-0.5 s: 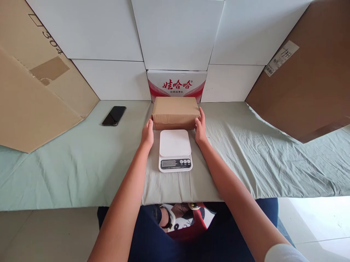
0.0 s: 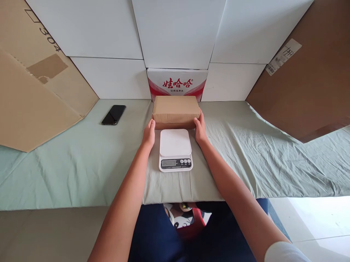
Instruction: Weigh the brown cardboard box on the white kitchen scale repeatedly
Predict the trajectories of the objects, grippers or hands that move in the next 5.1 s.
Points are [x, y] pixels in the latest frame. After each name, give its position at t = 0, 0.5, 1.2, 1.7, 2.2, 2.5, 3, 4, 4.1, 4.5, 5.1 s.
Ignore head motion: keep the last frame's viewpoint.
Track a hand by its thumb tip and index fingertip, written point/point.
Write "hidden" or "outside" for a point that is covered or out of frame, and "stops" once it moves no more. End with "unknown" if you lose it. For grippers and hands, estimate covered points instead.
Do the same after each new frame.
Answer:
small brown cardboard box: [176, 112] [178, 109] [177, 132] [178, 131] [178, 131] [178, 131] [173, 104] [174, 111] stops
left hand: [153, 120]/[158, 117] [154, 130]/[156, 118] [146, 157]/[148, 138] [145, 157]/[148, 138] [145, 158]/[149, 138] [144, 159]/[146, 138] [151, 116]/[152, 106] [156, 122]/[156, 115] stops
right hand: [195, 118]/[197, 107] [194, 124]/[208, 105] [198, 146]/[210, 126] [198, 146]/[210, 126] [199, 145]/[211, 125] [201, 146]/[212, 126] [193, 113]/[199, 98] [192, 118]/[198, 107] [191, 118]/[197, 106] stops

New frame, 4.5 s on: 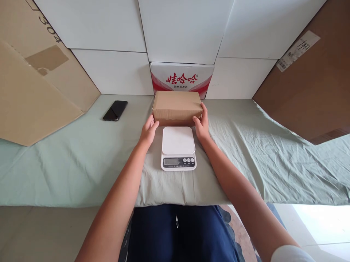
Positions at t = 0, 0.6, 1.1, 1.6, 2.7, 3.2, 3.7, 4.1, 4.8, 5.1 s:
small brown cardboard box: [177, 108] [177, 108] [177, 102] [183, 117] [180, 128] [179, 128] [180, 128] [180, 128] [184, 105] [179, 108]
left hand: [160, 120]/[159, 112] [159, 120]/[157, 111] [156, 121]/[154, 108] [151, 147]/[148, 127] [149, 154]/[145, 138] [146, 151]/[142, 135] [146, 152]/[145, 136] [148, 153]/[147, 136] [164, 129]/[165, 109] [161, 131]/[163, 113]
right hand: [194, 116]/[200, 102] [193, 116]/[200, 103] [196, 118]/[205, 101] [206, 144]/[222, 122] [204, 151]/[215, 129] [212, 147]/[223, 125] [208, 147]/[216, 125] [207, 146]/[215, 125] [205, 114]/[208, 102] [198, 117]/[203, 105]

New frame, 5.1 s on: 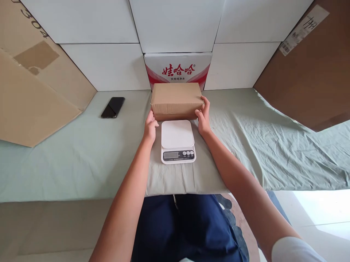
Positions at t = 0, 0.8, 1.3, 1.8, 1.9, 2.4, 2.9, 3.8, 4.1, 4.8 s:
small brown cardboard box: [177, 101] [175, 102] [174, 100] [180, 121] [180, 122] [179, 121] [179, 102] [176, 101] [176, 101] [180, 116]
left hand: [160, 125]/[160, 107] [158, 127]/[159, 107] [151, 129]/[146, 112] [150, 149]/[150, 131] [150, 148]/[149, 130] [149, 148]/[149, 131] [148, 130]/[145, 110] [150, 110]/[154, 104] [152, 110]/[157, 106] [146, 148]/[149, 128]
right hand: [197, 110]/[201, 97] [194, 113]/[202, 96] [198, 123]/[210, 99] [205, 141]/[216, 118] [205, 141]/[215, 118] [207, 138]/[214, 117] [213, 121]/[217, 98] [200, 105]/[203, 93] [196, 107]/[200, 93] [207, 142]/[220, 119]

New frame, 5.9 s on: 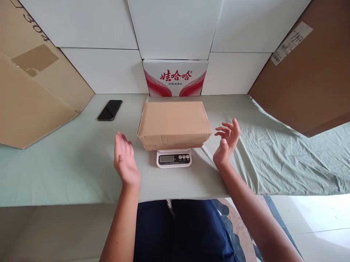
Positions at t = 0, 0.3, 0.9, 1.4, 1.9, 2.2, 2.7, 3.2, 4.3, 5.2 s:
small brown cardboard box: [174, 125] [174, 125] [175, 125] [175, 104] [174, 107] [175, 107] [175, 107] [175, 107] [176, 125] [177, 125]
left hand: [122, 154]/[121, 135] [121, 153]/[125, 134] [135, 153]/[143, 135] [146, 112]/[153, 108] [142, 112]/[148, 108] [118, 113]/[126, 107] [141, 113]/[149, 109] [144, 116]/[152, 109] [137, 157]/[146, 134] [135, 154]/[142, 134]
right hand: [221, 139]/[231, 119] [220, 138]/[227, 118] [207, 141]/[211, 120] [195, 114]/[203, 97] [197, 112]/[204, 100] [225, 108]/[234, 105] [198, 113]/[201, 102] [194, 115]/[202, 100] [204, 147]/[213, 122] [211, 139]/[214, 120]

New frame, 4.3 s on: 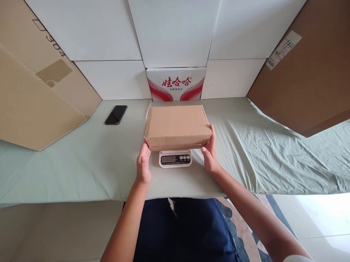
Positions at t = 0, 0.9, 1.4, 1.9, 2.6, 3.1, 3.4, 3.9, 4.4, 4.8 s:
small brown cardboard box: [177, 127] [178, 128] [179, 122] [176, 109] [175, 111] [174, 105] [174, 111] [176, 127] stops
left hand: [142, 156]/[149, 136] [140, 154]/[146, 136] [139, 147]/[149, 128] [151, 120]/[155, 115] [145, 117]/[149, 112] [148, 118]/[155, 110] [143, 132]/[150, 118] [140, 155]/[149, 135] stops
right hand: [202, 147]/[211, 124] [209, 140]/[212, 122] [208, 136]/[213, 115] [192, 116]/[197, 104] unknown

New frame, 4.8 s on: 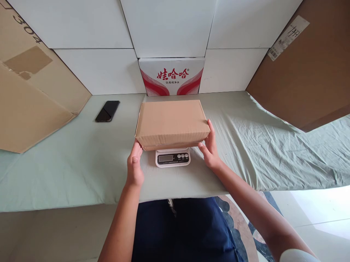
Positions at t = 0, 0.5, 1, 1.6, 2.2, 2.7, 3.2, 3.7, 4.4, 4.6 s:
small brown cardboard box: [172, 124] [172, 125] [172, 125] [173, 124] [172, 96] [171, 106] [171, 105] [172, 99] [173, 124] [174, 125]
left hand: [134, 157]/[143, 134] [118, 157]/[124, 133] [118, 157]/[129, 133] [128, 158]/[138, 134] [136, 120]/[145, 107] [143, 114]/[146, 108] [144, 113]/[150, 108] [146, 120]/[149, 108] [140, 154]/[145, 134] [141, 153]/[146, 134]
right hand: [198, 144]/[208, 120] [227, 136]/[240, 114] [215, 137]/[222, 116] [206, 141]/[209, 119] [199, 114]/[205, 91] [191, 111]/[196, 98] [194, 111]/[196, 98] [193, 114]/[203, 94] [199, 145]/[209, 120] [197, 146]/[208, 121]

